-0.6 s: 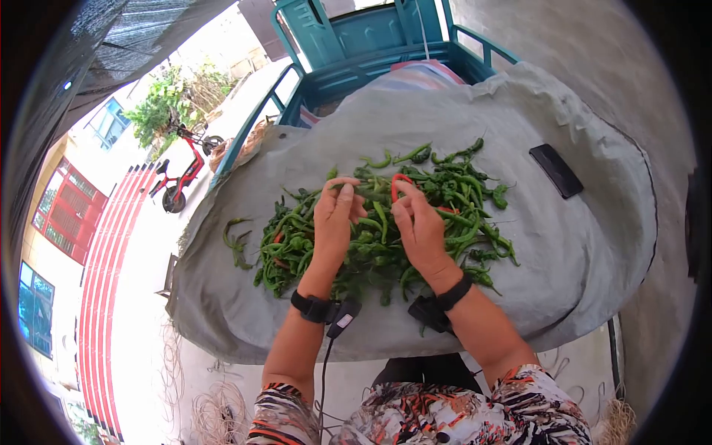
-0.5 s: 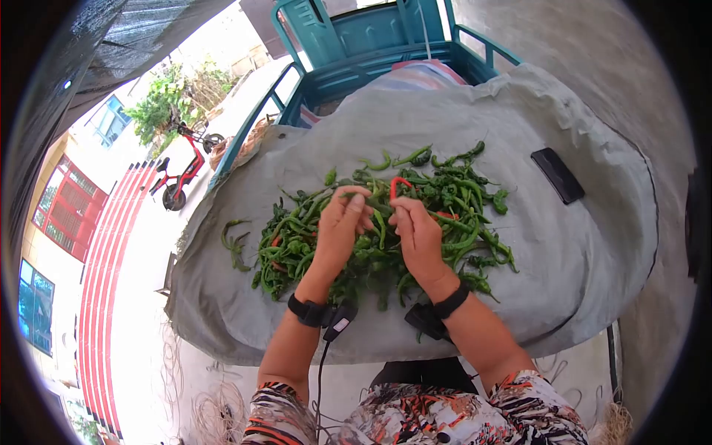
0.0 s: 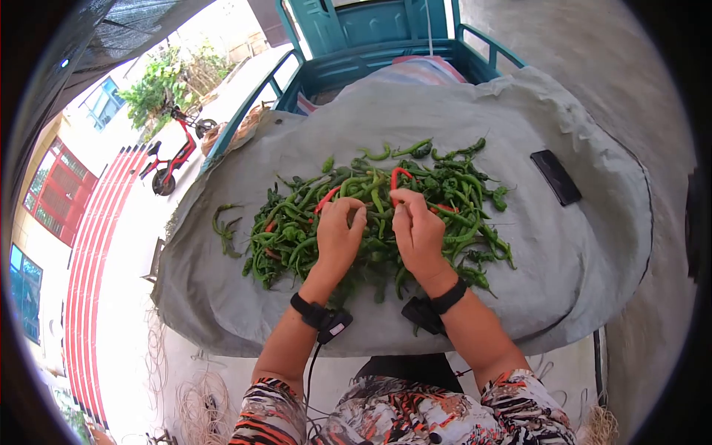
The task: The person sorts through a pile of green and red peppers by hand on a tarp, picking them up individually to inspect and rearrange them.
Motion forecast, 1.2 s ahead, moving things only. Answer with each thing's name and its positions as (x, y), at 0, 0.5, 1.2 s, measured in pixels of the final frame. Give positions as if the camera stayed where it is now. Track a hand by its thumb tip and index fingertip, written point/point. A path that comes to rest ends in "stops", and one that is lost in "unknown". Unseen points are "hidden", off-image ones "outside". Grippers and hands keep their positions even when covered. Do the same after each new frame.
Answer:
right hand: (399, 208)/(396, 195) (437, 145)/(443, 137) (413, 155)/(422, 144)

